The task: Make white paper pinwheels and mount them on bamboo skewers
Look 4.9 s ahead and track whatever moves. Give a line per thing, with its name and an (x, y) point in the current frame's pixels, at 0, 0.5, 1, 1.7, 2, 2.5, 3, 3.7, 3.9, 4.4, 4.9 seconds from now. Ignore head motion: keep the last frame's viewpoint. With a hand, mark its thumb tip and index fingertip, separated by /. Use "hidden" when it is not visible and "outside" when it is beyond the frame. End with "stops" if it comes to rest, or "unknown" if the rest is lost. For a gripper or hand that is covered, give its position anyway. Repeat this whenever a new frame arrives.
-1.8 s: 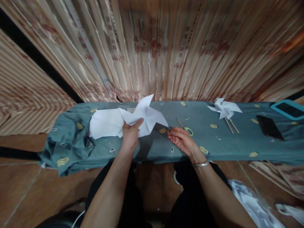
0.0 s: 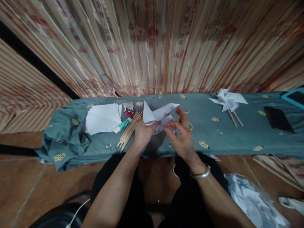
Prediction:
left hand: (160, 122)/(157, 118) (162, 124)/(160, 119) (161, 125)/(160, 118) (160, 126)/(160, 121) (160, 126)/(160, 120) (159, 126)/(160, 123) (159, 127)/(160, 122) (162, 128)/(162, 125) (162, 128)/(161, 125) (162, 128)/(160, 123) (162, 127)/(160, 122)
right hand: (166, 128)/(165, 128) (164, 128)/(163, 129) (164, 128)/(163, 128) (164, 128)/(163, 128) (164, 128)/(163, 128) (164, 128)/(164, 129) (164, 128)/(163, 129) (165, 129)/(165, 129) (165, 129)/(165, 129) (164, 127)/(171, 115) (162, 127)/(176, 110)

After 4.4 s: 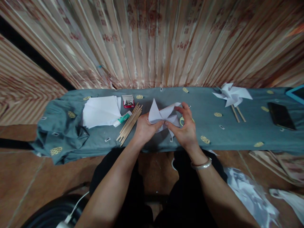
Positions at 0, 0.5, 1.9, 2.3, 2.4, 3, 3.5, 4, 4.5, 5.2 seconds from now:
small metal thumbtack: hidden hidden hidden hidden hidden hidden (162, 122) (162, 122) (162, 122) (159, 116)
left hand: (163, 122)/(162, 117) (164, 121)/(162, 116) (163, 121)/(162, 118) (163, 121)/(160, 120) (163, 121)/(160, 120) (163, 121)/(159, 122) (163, 122)/(160, 121) (162, 121)/(160, 121) (164, 122)/(161, 118) (158, 116)/(152, 110)
right hand: (166, 121)/(173, 109) (164, 121)/(179, 103) (164, 121)/(171, 111) (164, 121)/(172, 107) (163, 121)/(172, 107) (163, 122)/(170, 110) (163, 122)/(170, 112) (163, 121)/(170, 110) (164, 122)/(170, 110) (180, 112)/(175, 109)

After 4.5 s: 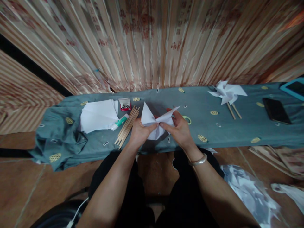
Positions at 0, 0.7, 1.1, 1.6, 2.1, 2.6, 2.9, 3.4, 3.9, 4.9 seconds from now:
white paper pinwheel: (157, 121) (154, 118) (152, 117) (154, 118) (153, 118) (153, 119) (153, 119) (153, 121) (146, 117) (151, 118)
small metal thumbtack: (158, 124) (154, 118) (152, 117) (157, 120) (157, 120) (157, 122) (157, 122) hidden hidden (162, 129)
left hand: (160, 124)/(157, 120) (153, 118)/(148, 113) (152, 117)/(147, 113) (158, 119)/(152, 115) (157, 120)/(152, 117) (157, 121)/(153, 118) (157, 122)/(153, 120) (157, 124)/(153, 122) (145, 116)/(142, 114) (151, 117)/(146, 115)
right hand: (160, 123)/(166, 111) (174, 113)/(171, 110) (174, 121)/(172, 115) (159, 122)/(158, 122) (157, 122)/(157, 122) (157, 123)/(158, 124) (158, 124)/(159, 125) (158, 128)/(158, 131) (173, 125)/(173, 128) (165, 131)/(162, 130)

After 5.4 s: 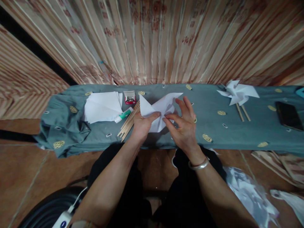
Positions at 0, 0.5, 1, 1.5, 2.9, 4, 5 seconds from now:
white paper pinwheel: (161, 113) (161, 113) (161, 112) (152, 109) (150, 110) (151, 110) (154, 110)
left hand: (162, 113)/(156, 110) (162, 114)/(157, 111) (163, 114)/(158, 112) (153, 109)/(148, 106) (150, 109)/(145, 104) (151, 109)/(145, 105) (154, 110)/(149, 107)

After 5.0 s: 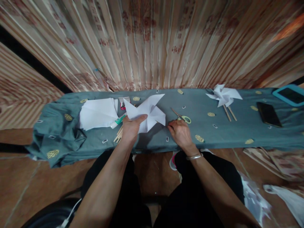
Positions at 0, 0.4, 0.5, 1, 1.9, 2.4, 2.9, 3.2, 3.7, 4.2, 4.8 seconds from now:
white paper pinwheel: (148, 115) (148, 115) (147, 115) (153, 116) (156, 117) (157, 117) (157, 117) (157, 118) (158, 118) (158, 120) (157, 121)
small metal thumbtack: hidden hidden hidden (171, 121) (158, 120) (159, 120) (159, 121) (159, 121) (159, 122) stops
left hand: (148, 115)/(144, 112) (147, 115)/(143, 113) (147, 115)/(143, 113) (152, 117)/(148, 116) (158, 118)/(154, 117) (159, 120)/(154, 118) (158, 120)/(155, 120) (158, 121)/(156, 120) (158, 121)/(157, 117) stops
right hand: (169, 125)/(168, 126) (169, 127)/(167, 128) (169, 128)/(166, 128) (170, 119)/(171, 119) (160, 122)/(159, 123) (161, 122)/(160, 122) (161, 123)/(161, 122) (160, 123)/(161, 122) (159, 123)/(160, 123) (160, 124)/(163, 115) (159, 124)/(169, 106)

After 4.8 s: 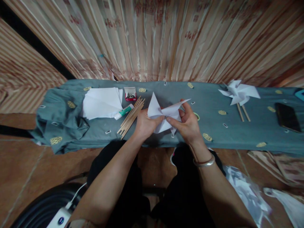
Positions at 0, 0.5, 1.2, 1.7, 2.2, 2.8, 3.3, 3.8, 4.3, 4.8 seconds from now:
white paper pinwheel: (165, 115) (165, 115) (164, 115) (165, 115) (163, 116) (160, 121) (172, 115) (176, 113) (181, 118) (181, 122)
left hand: (165, 117)/(163, 112) (165, 117)/(163, 112) (164, 118)/(162, 112) (165, 118)/(162, 112) (164, 119)/(161, 114) (165, 125)/(160, 118) (153, 128)/(150, 116) (118, 107)/(118, 107) (128, 107)/(130, 106) (142, 109)/(142, 109)
right hand: (167, 118)/(179, 99) (166, 118)/(175, 100) (165, 118)/(175, 101) (166, 117)/(175, 102) (164, 119)/(171, 104) (165, 122)/(170, 107) (175, 117)/(182, 102) (179, 115)/(187, 101) (184, 118)/(190, 107) (184, 122)/(189, 111)

